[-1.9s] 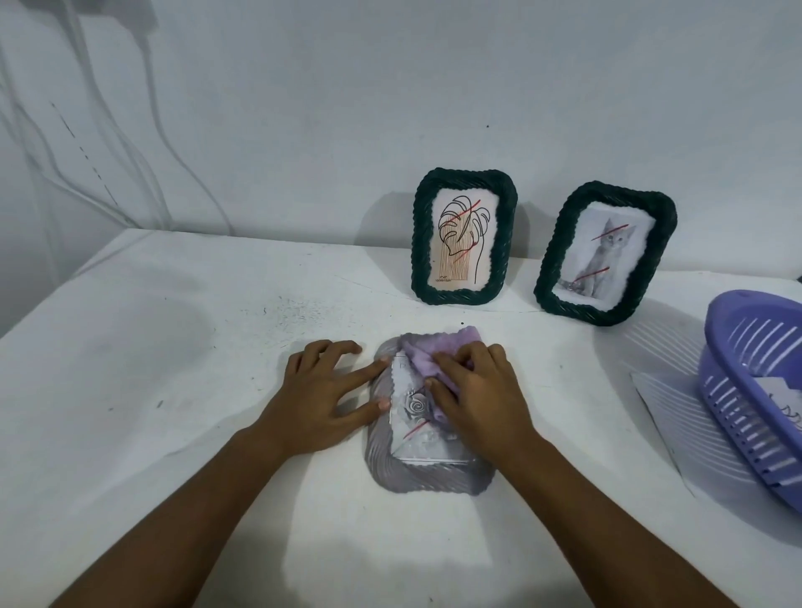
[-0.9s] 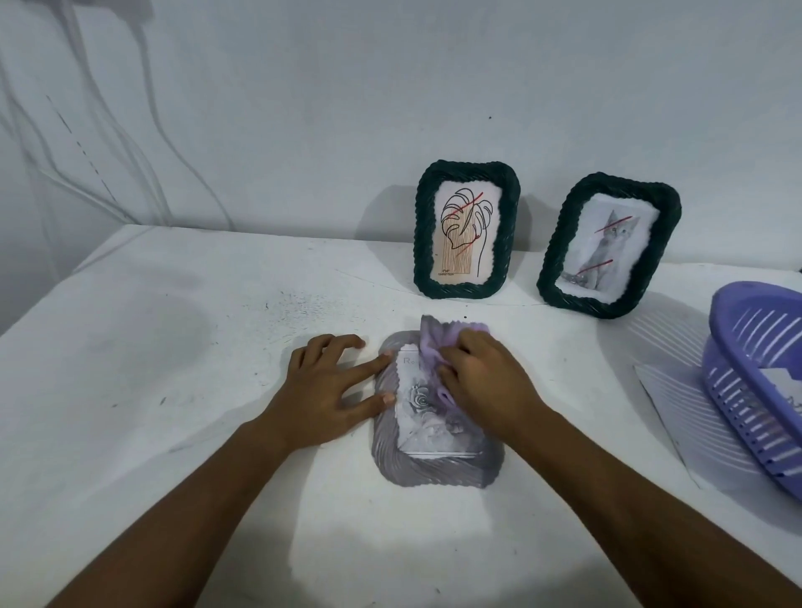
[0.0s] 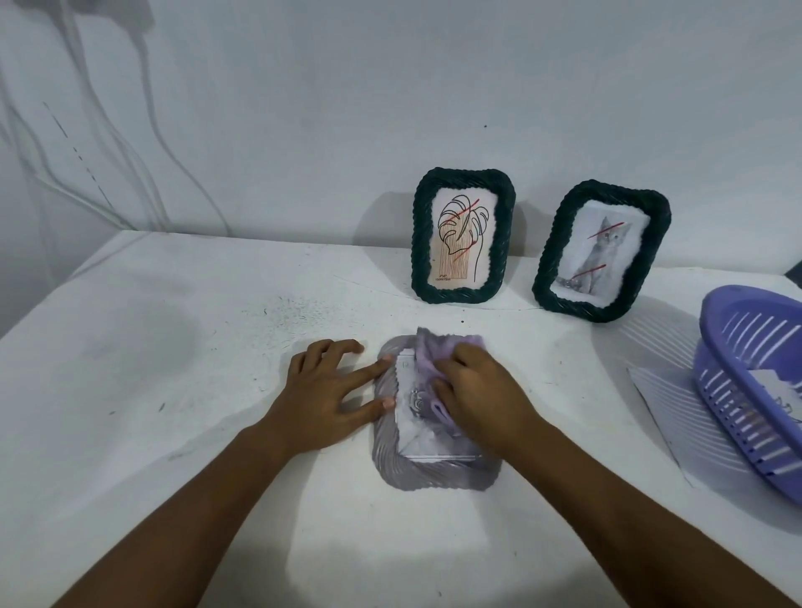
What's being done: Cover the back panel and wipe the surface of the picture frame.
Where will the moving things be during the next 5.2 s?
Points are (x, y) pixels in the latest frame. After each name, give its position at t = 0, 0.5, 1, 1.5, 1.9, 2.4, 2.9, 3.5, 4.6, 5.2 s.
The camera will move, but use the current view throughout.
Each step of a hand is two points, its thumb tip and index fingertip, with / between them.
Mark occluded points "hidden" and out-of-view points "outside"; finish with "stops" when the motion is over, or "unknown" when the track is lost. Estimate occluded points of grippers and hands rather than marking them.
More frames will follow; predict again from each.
purple cloth: (441, 361) (463, 374) (474, 331) (446, 322) (319, 364) (225, 412) (216, 403) stops
gray frame with rose picture: (436, 412) (435, 416) (438, 415) (438, 415) (438, 415) (438, 415) (432, 418) (443, 405) (322, 244) (288, 217)
left hand: (389, 398)/(390, 357) (385, 394)/(388, 353) (434, 330)/(428, 292) (419, 316)/(427, 289) (286, 371)/(307, 333) (178, 429)/(191, 395) (363, 399)/(372, 362) (389, 405)/(402, 354) (274, 271)/(270, 207) (246, 250)/(241, 178)
right hand: (436, 373)/(434, 373) (469, 352)/(449, 356) (510, 302)/(466, 310) (464, 330)/(456, 299) (328, 380)/(331, 333) (243, 427)/(248, 415) (448, 374)/(449, 338) (482, 403)/(482, 355) (368, 254)/(370, 187) (316, 226)/(336, 161)

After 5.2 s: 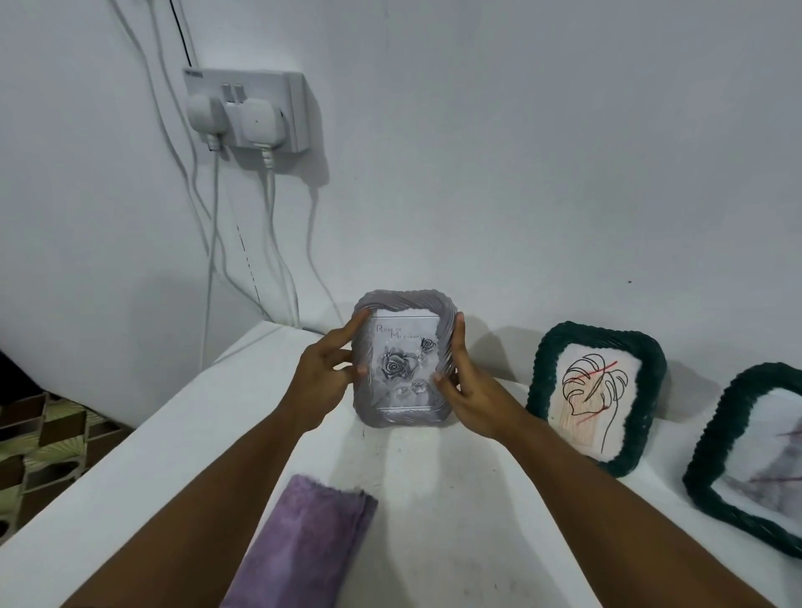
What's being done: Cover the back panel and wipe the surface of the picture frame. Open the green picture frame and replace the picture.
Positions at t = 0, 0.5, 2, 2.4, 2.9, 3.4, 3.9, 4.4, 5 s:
green picture frame: (595, 397) (595, 397) (601, 444) (547, 564) outside outside outside outside outside
monstera leaf picture card: (593, 400) (593, 400) (602, 439) (549, 554) outside hidden hidden hidden hidden
left hand: (358, 377)/(368, 313) (357, 391)/(366, 327) (534, 414)/(554, 386) (491, 525)/(505, 489) (515, 533)/(516, 499) (624, 576)/(640, 534) (538, 585)/(534, 542) (523, 601)/(511, 554) (529, 595)/(514, 518)
right hand: (429, 369)/(460, 308) (432, 388)/(459, 332) (672, 447)/(682, 415) (619, 557)/(612, 523) (616, 550)/(604, 531) (635, 523)/(650, 503) (649, 600)/(645, 571) outside/(587, 566) outside/(583, 539)

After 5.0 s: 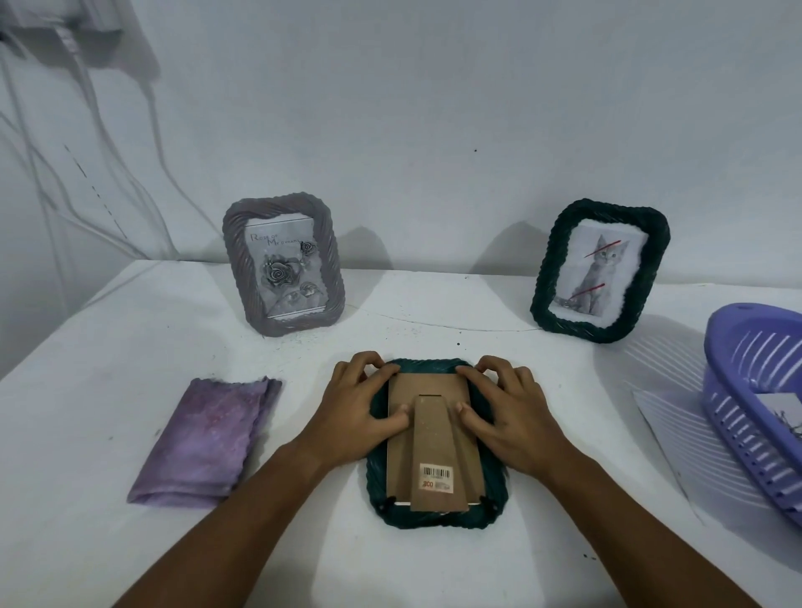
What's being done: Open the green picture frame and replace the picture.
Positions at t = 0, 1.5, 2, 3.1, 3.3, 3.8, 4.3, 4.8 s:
brown cardboard back panel: (434, 441) (432, 440) (433, 442) (433, 430) (434, 425) (398, 392) (333, 419) (309, 447)
monstera leaf picture card: hidden hidden hidden hidden hidden (438, 432) (415, 408) (415, 408)
left hand: (410, 406)/(402, 363) (399, 526)/(397, 492) (402, 525)/(403, 501) (460, 429)/(415, 414) (459, 425)/(416, 409) (386, 383)/(365, 379) (336, 401)/(322, 421) (341, 435)/(296, 440)
right hand: (461, 402)/(456, 364) (481, 532)/(478, 494) (481, 531)/(475, 507) (482, 412)/(476, 399) (474, 420)/(476, 398) (471, 422)/(477, 400) stops

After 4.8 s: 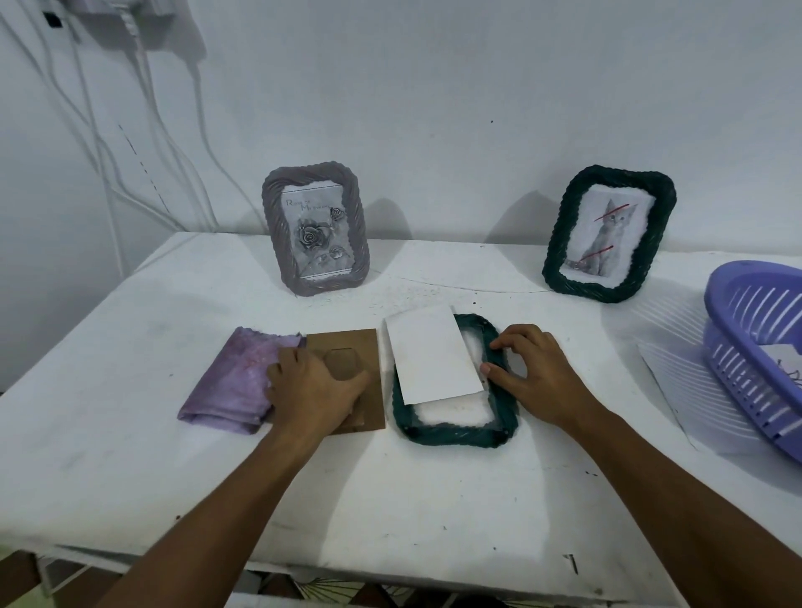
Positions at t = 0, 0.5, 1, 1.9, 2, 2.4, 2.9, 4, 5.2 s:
monstera leaf picture card: (434, 355) (434, 354) (431, 356) (635, 362) (654, 367) (698, 399) stops
picture card with spiky plant and tan shape: (784, 365) (784, 365) (784, 365) (784, 365) (784, 365) (784, 365) (784, 365) outside (469, 348)
left hand: (372, 365)/(331, 376) (409, 338)/(389, 316) (402, 331)/(400, 313) (615, 346)/(607, 306) (635, 356)/(624, 318) (681, 378)/(655, 343) (689, 337)/(680, 324) (767, 311)/(764, 301) (439, 344)/(435, 321)
right hand: (484, 366)/(490, 347) (457, 330)/(469, 314) (444, 333)/(459, 323) (705, 336)/(699, 298) (710, 331)/(701, 293) (719, 323)/(711, 284) (780, 329)/(786, 322) outside (490, 349)/(486, 328)

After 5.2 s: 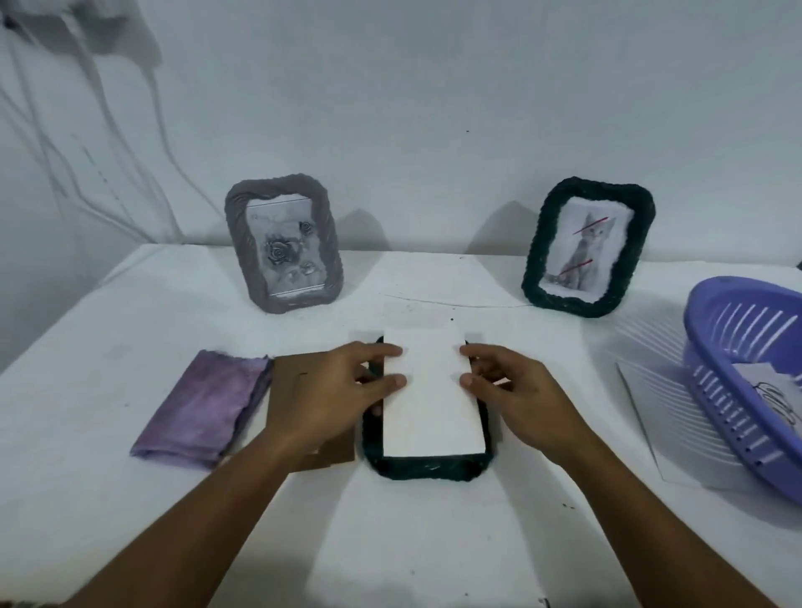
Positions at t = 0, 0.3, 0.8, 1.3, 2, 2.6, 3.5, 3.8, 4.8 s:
brown cardboard back panel: (311, 410) (311, 410) (311, 410) (311, 410) (311, 410) (309, 406) (377, 394) (417, 402) (425, 401)
picture card with spiky plant and tan shape: (431, 389) (413, 412) (411, 402) (416, 396) (416, 393) (428, 409) (428, 409) (428, 409) hidden
left hand: (407, 372)/(405, 346) (402, 391)/(397, 364) (407, 383)/(401, 354) (409, 378)/(403, 348) (409, 370)/(397, 342) (338, 406)/(297, 394) (397, 402)/(356, 383) (444, 406)/(397, 386) (448, 403)/(402, 390)
right hand: (463, 376)/(459, 352) (449, 396)/(446, 369) (446, 385)/(444, 361) (448, 381)/(446, 355) (451, 368)/(450, 343) (472, 358)/(469, 337) (481, 367)/(465, 354) stops

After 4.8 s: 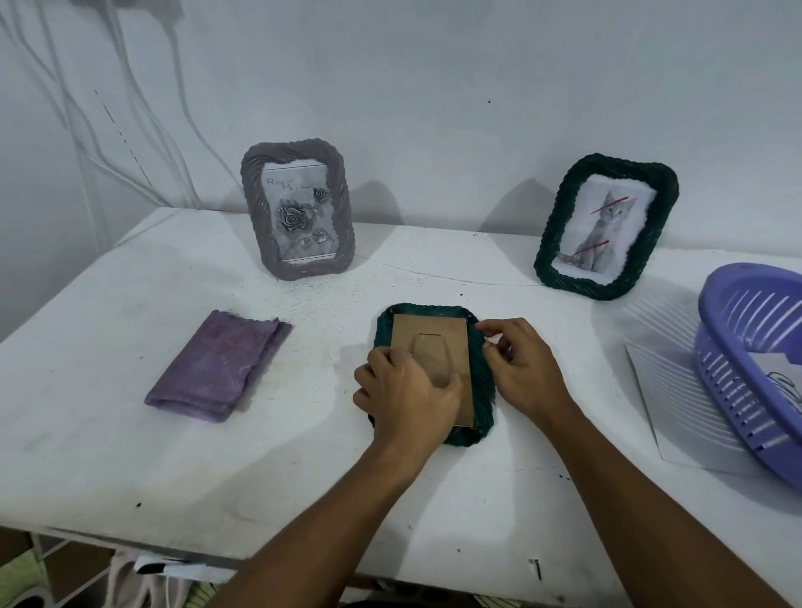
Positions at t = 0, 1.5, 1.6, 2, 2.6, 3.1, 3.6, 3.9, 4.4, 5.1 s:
green picture frame: (434, 374) (429, 375) (430, 376) (430, 375) (428, 372) (428, 373) (428, 374) (429, 375) (444, 354) (355, 338)
brown cardboard back panel: (431, 370) (429, 373) (430, 374) (431, 373) (428, 369) (427, 370) (428, 372) (429, 372) (440, 352) (333, 384)
left hand: (454, 372)/(409, 358) (408, 341)/(400, 305) (409, 341)/(400, 306) (408, 340)/(402, 311) (394, 420)/(401, 404) (392, 431)/(390, 415) (395, 420)/(385, 417) (400, 383)/(403, 375) (434, 299)/(444, 304) (337, 281)/(348, 258)
right hand: (490, 344)/(476, 327) (451, 333)/(463, 304) (452, 333)/(462, 307) (453, 334)/(459, 314) (465, 421)/(452, 388) (465, 434)/(461, 414) (465, 425)/(465, 413) (482, 371)/(483, 351) (487, 309)/(479, 302) (397, 318)/(378, 294)

